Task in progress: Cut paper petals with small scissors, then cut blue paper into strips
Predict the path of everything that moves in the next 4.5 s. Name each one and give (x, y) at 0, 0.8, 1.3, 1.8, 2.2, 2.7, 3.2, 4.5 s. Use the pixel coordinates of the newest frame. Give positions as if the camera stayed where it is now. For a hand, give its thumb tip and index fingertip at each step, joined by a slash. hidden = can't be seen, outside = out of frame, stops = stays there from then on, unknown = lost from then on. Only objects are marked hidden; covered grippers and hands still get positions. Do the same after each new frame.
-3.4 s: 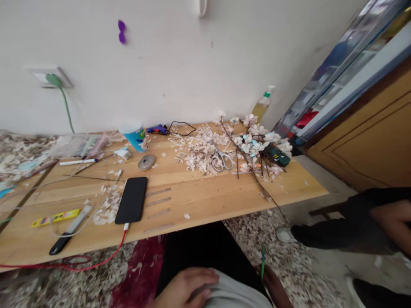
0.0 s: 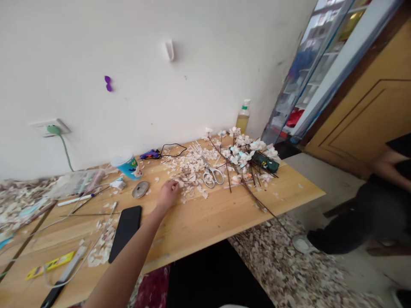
small green and blue scissors: hidden hidden (230, 246) (203, 242) (221, 223) (210, 251) (211, 251) (213, 265)
pale pink paper petal: (180, 183) (175, 170) (196, 233) (195, 249) (201, 241) (191, 239) (191, 244) (195, 245)
left hand: (178, 185)/(180, 183) (181, 170)/(182, 171) (193, 227)/(193, 224) (199, 241)/(197, 242) (201, 234)/(200, 236) (192, 239)/(189, 235) (197, 244)/(198, 240) (199, 247)/(198, 247)

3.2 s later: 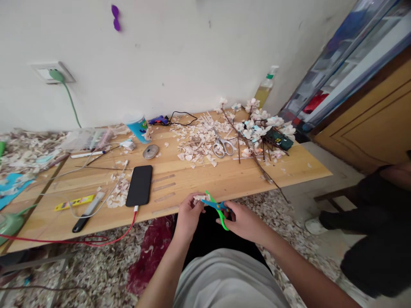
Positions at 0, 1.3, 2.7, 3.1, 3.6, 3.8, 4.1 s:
small green and blue scissors: (216, 206) (217, 217) (216, 211) stops
pale pink paper petal: (200, 198) (204, 198) (208, 204) (205, 202) (204, 200) (208, 205) (208, 202)
left hand: (206, 198)/(206, 196) (209, 199)/(207, 200) (211, 205)/(210, 210) (211, 204)/(211, 208) (210, 206)/(210, 207) stops
right hand: (220, 220)/(223, 215) (215, 231)/(217, 227) (221, 222)/(222, 219) stops

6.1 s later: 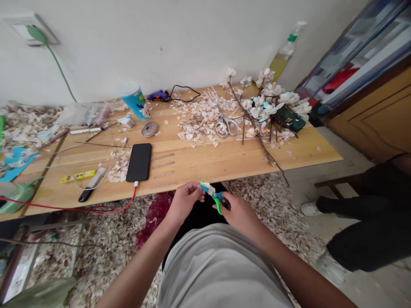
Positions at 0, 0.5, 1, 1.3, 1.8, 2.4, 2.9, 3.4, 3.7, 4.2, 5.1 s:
small green and blue scissors: (215, 195) (214, 196) (228, 193) (219, 199) (223, 195) (215, 197) (215, 196) (214, 197) (214, 198) stops
left hand: (206, 188)/(205, 190) (203, 193)/(206, 195) (210, 189)/(208, 189) (214, 194)/(213, 195) (209, 189)/(207, 190) (213, 191)/(211, 191) (210, 189)/(209, 192) (208, 191)/(207, 195) (209, 195)/(208, 199) (205, 189)/(203, 191) (210, 194)/(208, 193)
right hand: (216, 206)/(219, 203) (217, 208)/(220, 206) (225, 204)/(228, 202) (218, 211)/(223, 209) (224, 208)/(226, 207) (216, 209)/(219, 208) (217, 208)/(220, 208) (219, 207)/(221, 206) (220, 207)/(220, 207) (216, 211)/(219, 208) (214, 213)/(218, 211)

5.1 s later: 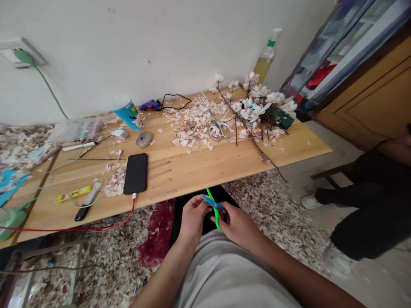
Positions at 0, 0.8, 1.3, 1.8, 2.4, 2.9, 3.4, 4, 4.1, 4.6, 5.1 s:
small green and blue scissors: (215, 205) (215, 203) (217, 202) (217, 202) (217, 202) (217, 200) (216, 201) (216, 199) (217, 199) (217, 199) (224, 198)
right hand: (216, 218)/(220, 216) (218, 216)/(221, 213) (220, 214)/(223, 213) (219, 215)/(224, 213) (223, 212)/(224, 211) (223, 213)/(225, 211) (223, 212)/(225, 211) (225, 210)/(222, 208) (225, 211)/(223, 207) (224, 209)/(222, 208) (223, 210)/(227, 210)

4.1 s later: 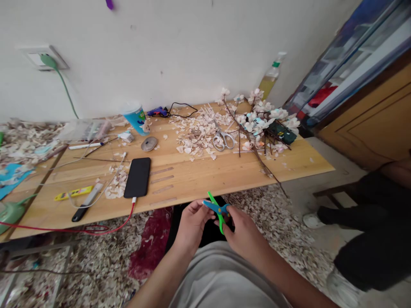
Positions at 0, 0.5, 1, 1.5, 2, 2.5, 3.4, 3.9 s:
right hand: (225, 223)/(223, 219) (224, 222)/(223, 220) (224, 222)/(228, 222) (221, 225)/(224, 223) (223, 220)/(224, 221) (216, 227)/(220, 226) (223, 222)/(222, 222) (216, 227)/(220, 227)

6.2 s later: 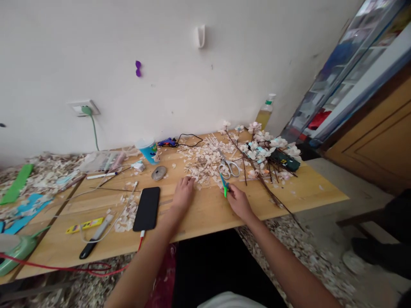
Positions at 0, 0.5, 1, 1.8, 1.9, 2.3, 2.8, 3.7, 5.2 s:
small green and blue scissors: (225, 185) (226, 182) (224, 187) (220, 214) (222, 215) (215, 214) (221, 229) (212, 233) (214, 234)
pale pink paper petal: hidden (191, 180) (198, 196) (209, 222) (208, 225) (210, 228) (205, 219) (202, 227) (204, 230)
left hand: (193, 186)/(197, 181) (193, 182)/(194, 183) (194, 197)/(198, 196) (204, 233)/(211, 225) (203, 236)/(211, 227) (205, 229)/(204, 219) (206, 222)/(202, 217) (209, 228)/(205, 227) (210, 230)/(208, 230)
right hand: (226, 193)/(223, 189) (226, 190)/(222, 188) (224, 194)/(222, 192) (211, 221)/(214, 219) (212, 221)/(215, 218) (213, 222)/(215, 211) (214, 240)/(218, 232) (214, 251)/(214, 245) (216, 252)/(216, 244)

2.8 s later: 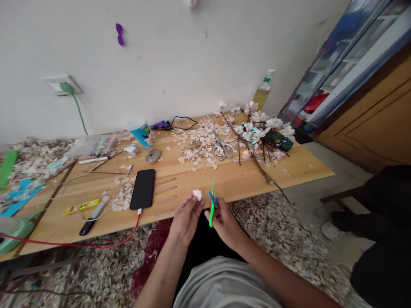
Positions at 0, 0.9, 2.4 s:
small green and blue scissors: (213, 203) (205, 207) (206, 208)
pale pink paper petal: (197, 194) (195, 202) (196, 204)
left hand: (198, 196)/(195, 193) (201, 201)/(198, 201) (202, 204)/(200, 204)
right hand: (206, 212)/(210, 205) (206, 221)/(206, 217) (208, 222)/(208, 216)

